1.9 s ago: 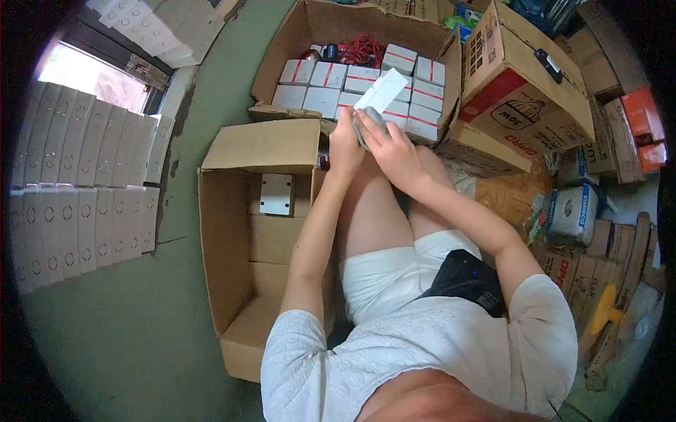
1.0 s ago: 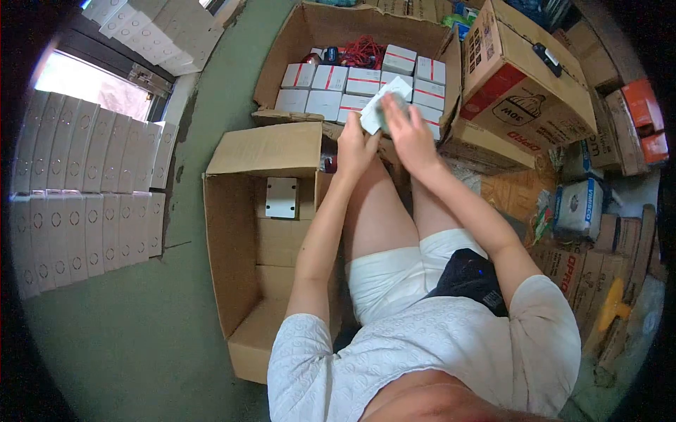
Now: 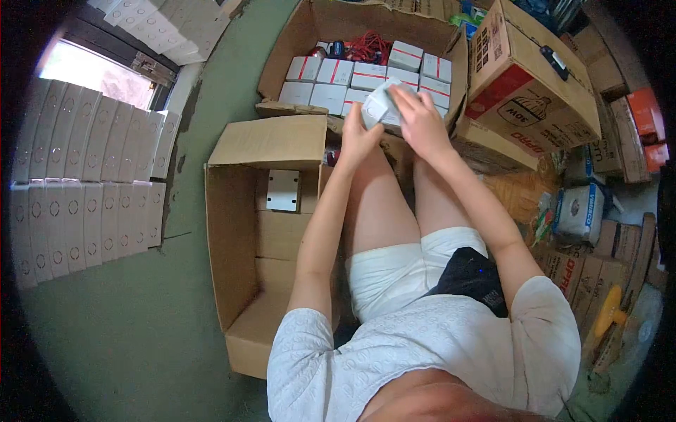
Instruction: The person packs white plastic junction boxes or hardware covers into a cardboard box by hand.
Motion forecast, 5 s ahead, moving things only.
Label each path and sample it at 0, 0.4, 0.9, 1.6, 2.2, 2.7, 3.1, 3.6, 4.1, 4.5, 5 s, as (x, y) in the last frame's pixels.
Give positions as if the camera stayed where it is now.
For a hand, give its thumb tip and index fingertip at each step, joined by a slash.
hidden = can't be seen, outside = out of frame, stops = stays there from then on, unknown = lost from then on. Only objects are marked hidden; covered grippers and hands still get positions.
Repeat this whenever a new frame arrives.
white plastic junction box: (380, 103) (380, 105) (380, 105) (379, 104) (402, 114) (370, 118) (368, 116) (388, 112) (401, 115) (397, 115) (378, 126)
grey-green wiping cloth: (392, 97) (388, 102) (397, 89) (401, 85) (410, 94) (394, 100) (397, 94) (384, 123) (431, 113) (402, 117) (401, 108)
left hand: (379, 124)/(370, 112) (384, 123)/(371, 111) (385, 121)/(374, 109) (384, 120)/(373, 102) (396, 134)/(400, 113) (328, 105)/(347, 121) (331, 105)/(349, 115) (351, 105)/(366, 120) (380, 114)/(382, 111) (382, 131)/(388, 122) (348, 113)/(364, 129)
right hand: (407, 118)/(392, 91) (398, 116)/(381, 93) (411, 104)/(398, 79) (407, 108)/(393, 82) (420, 104)/(409, 81) (407, 124)/(385, 94) (403, 119)/(386, 87) (406, 136)/(382, 107) (427, 99)/(427, 83) (421, 127)/(403, 98) (407, 130)/(394, 98)

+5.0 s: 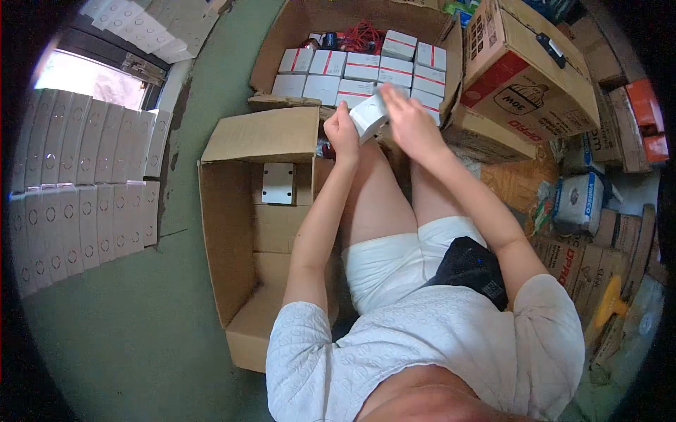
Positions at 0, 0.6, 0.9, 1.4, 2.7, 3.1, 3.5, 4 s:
white plastic junction box: (371, 115) (364, 111) (361, 113) (353, 112) (374, 97) (381, 102) (396, 121) (394, 117)
grey-green wiping cloth: (393, 96) (375, 103) (385, 91) (394, 116) (388, 139) (397, 152) (399, 114) (393, 116)
left hand: (340, 103)/(356, 119) (333, 103)/(345, 120) (325, 102)/(340, 107) (316, 105)/(330, 96) (363, 106)/(339, 84) (373, 112)/(349, 87) (380, 113)/(365, 90) (372, 111)/(361, 94)
right hand: (400, 118)/(385, 87) (387, 130)/(366, 99) (397, 110)/(387, 76) (394, 122)/(388, 107) (393, 148)/(389, 131) (393, 141)/(385, 129) (391, 99)/(382, 99) (382, 96)/(377, 98)

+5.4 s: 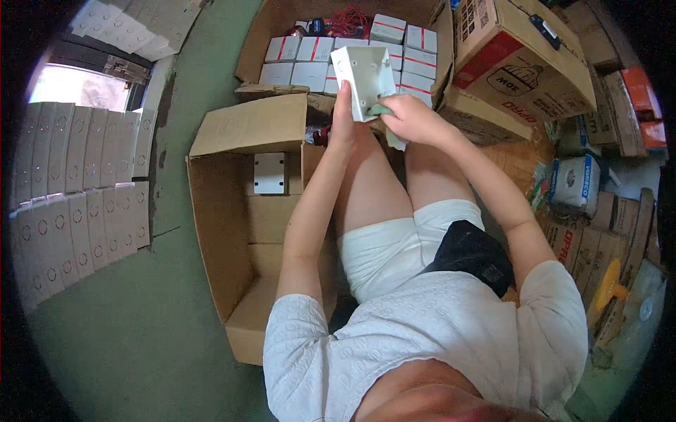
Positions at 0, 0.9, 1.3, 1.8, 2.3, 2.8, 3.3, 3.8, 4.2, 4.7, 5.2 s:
white plastic junction box: (364, 81) (373, 80) (383, 92) (388, 79) (381, 83) (384, 76) (385, 76) (124, 67) hidden hidden hidden
grey-green wiping cloth: (389, 123) (388, 124) (405, 72) (392, 109) (389, 119) (382, 107) (392, 109) (400, 124) (401, 130) stops
left hand: (341, 83)/(363, 76) (350, 90)/(361, 89) (367, 86)/(371, 85) (359, 88)/(365, 83) (365, 89)/(354, 79) (360, 90)/(349, 83) (373, 91)/(356, 73) (132, 154)/(93, 106) unknown
right hand: (389, 114)/(378, 104) (377, 103)/(373, 107) (401, 58)/(392, 58) (376, 108)/(378, 98) (383, 113)/(379, 100) (377, 91)/(370, 92) (387, 95)/(390, 85) (407, 116)/(394, 122) (413, 118)/(397, 124) (417, 119)/(405, 125) (414, 120)/(403, 122)

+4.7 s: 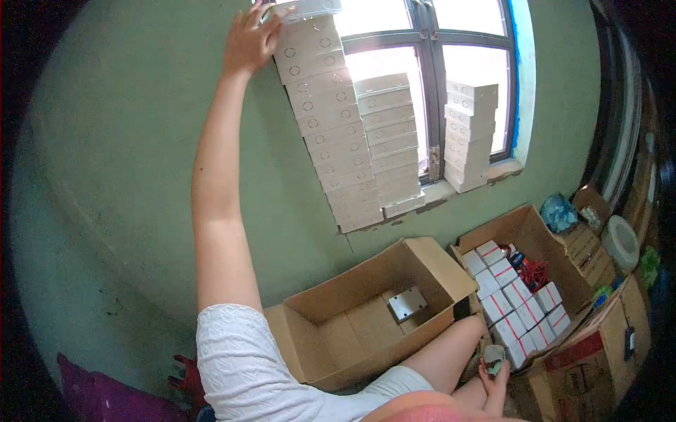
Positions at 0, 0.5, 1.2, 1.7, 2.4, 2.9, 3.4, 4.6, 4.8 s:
white plastic junction box: (408, 304) (408, 304) (408, 304) (407, 299) (500, 290) (518, 303) (520, 299) stops
grey-green wiping cloth: (493, 359) (493, 359) (509, 387) (487, 379) (521, 335) (528, 303) (502, 301) (510, 299) (523, 296)
left hand: (273, 26)/(288, 7) (290, 34)/(285, 12) (392, 319)/(387, 315) (406, 296)/(403, 297) (488, 295)/(489, 278) (503, 310)/(509, 293) (500, 307)/(504, 293) stops
right hand: (505, 357)/(496, 355) (503, 357)/(496, 355) (521, 379)/(510, 376) (494, 371)/(492, 370) (522, 335)/(528, 326) (519, 313)/(526, 299) (502, 312)/(506, 296) (512, 312)/(514, 294) (521, 310)/(523, 291)

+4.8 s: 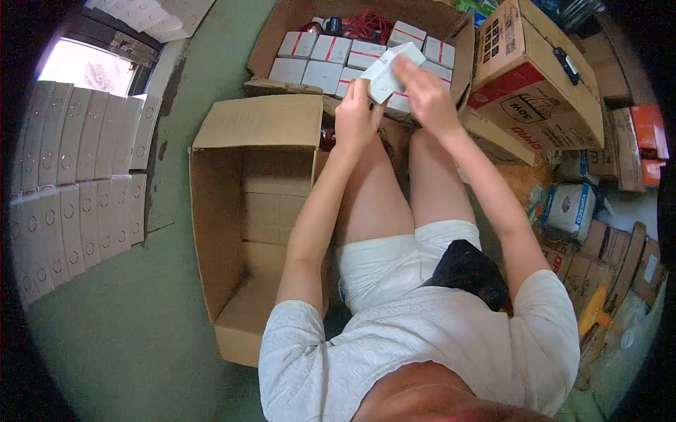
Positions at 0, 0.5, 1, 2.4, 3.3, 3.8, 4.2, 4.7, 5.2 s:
white plastic junction box: (392, 72) (400, 89) (385, 91) (377, 75) (411, 119) (387, 107) (368, 99) (380, 109) (383, 103)
grey-green wiping cloth: (401, 70) (421, 73) (386, 107) (373, 89) (430, 93) (405, 105) (374, 98) (403, 99) (427, 109)
left hand: (381, 101)/(368, 86) (407, 111)/(389, 84) (385, 109)/(370, 96) (382, 101)/(364, 92) (387, 97)/(404, 92) (340, 84)/(356, 110) (314, 86)/(332, 112) (332, 89)/(346, 117) (330, 84)/(339, 110)
right hand: (413, 87)/(396, 65) (434, 83)/(418, 61) (404, 119)/(384, 98) (404, 99)/(377, 75) (429, 94)/(419, 82) (413, 117)/(399, 91) (385, 114)/(374, 92) (404, 117)/(394, 91) (431, 99)/(423, 81)

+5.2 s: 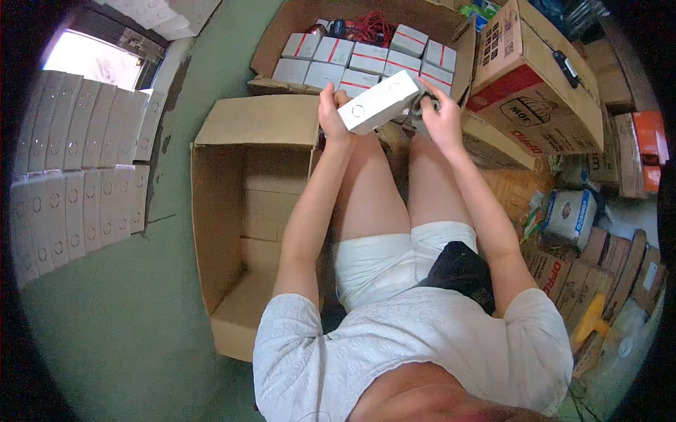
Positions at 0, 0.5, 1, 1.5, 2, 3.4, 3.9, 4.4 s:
white plastic junction box: (379, 102) (402, 95) (377, 87) (380, 92) (395, 112) (433, 150) (417, 156) (409, 149)
grey-green wiping cloth: (423, 109) (396, 115) (365, 96) (406, 85) (416, 99) (443, 176) (459, 121) (419, 131)
left hand: (328, 84)/(336, 109) (391, 115)/(397, 98) (339, 88)/(361, 90) (346, 88)/(363, 97) (388, 103)/(392, 92) (423, 164)/(406, 188) (385, 141)/(395, 137) (404, 155)/(384, 125)
right hand: (426, 99)/(419, 82) (415, 114)/(398, 94) (381, 108)/(368, 84) (411, 88)/(405, 63) (416, 95)/(402, 79) (465, 118)/(432, 121) (447, 123)/(435, 106) (428, 155)/(418, 138)

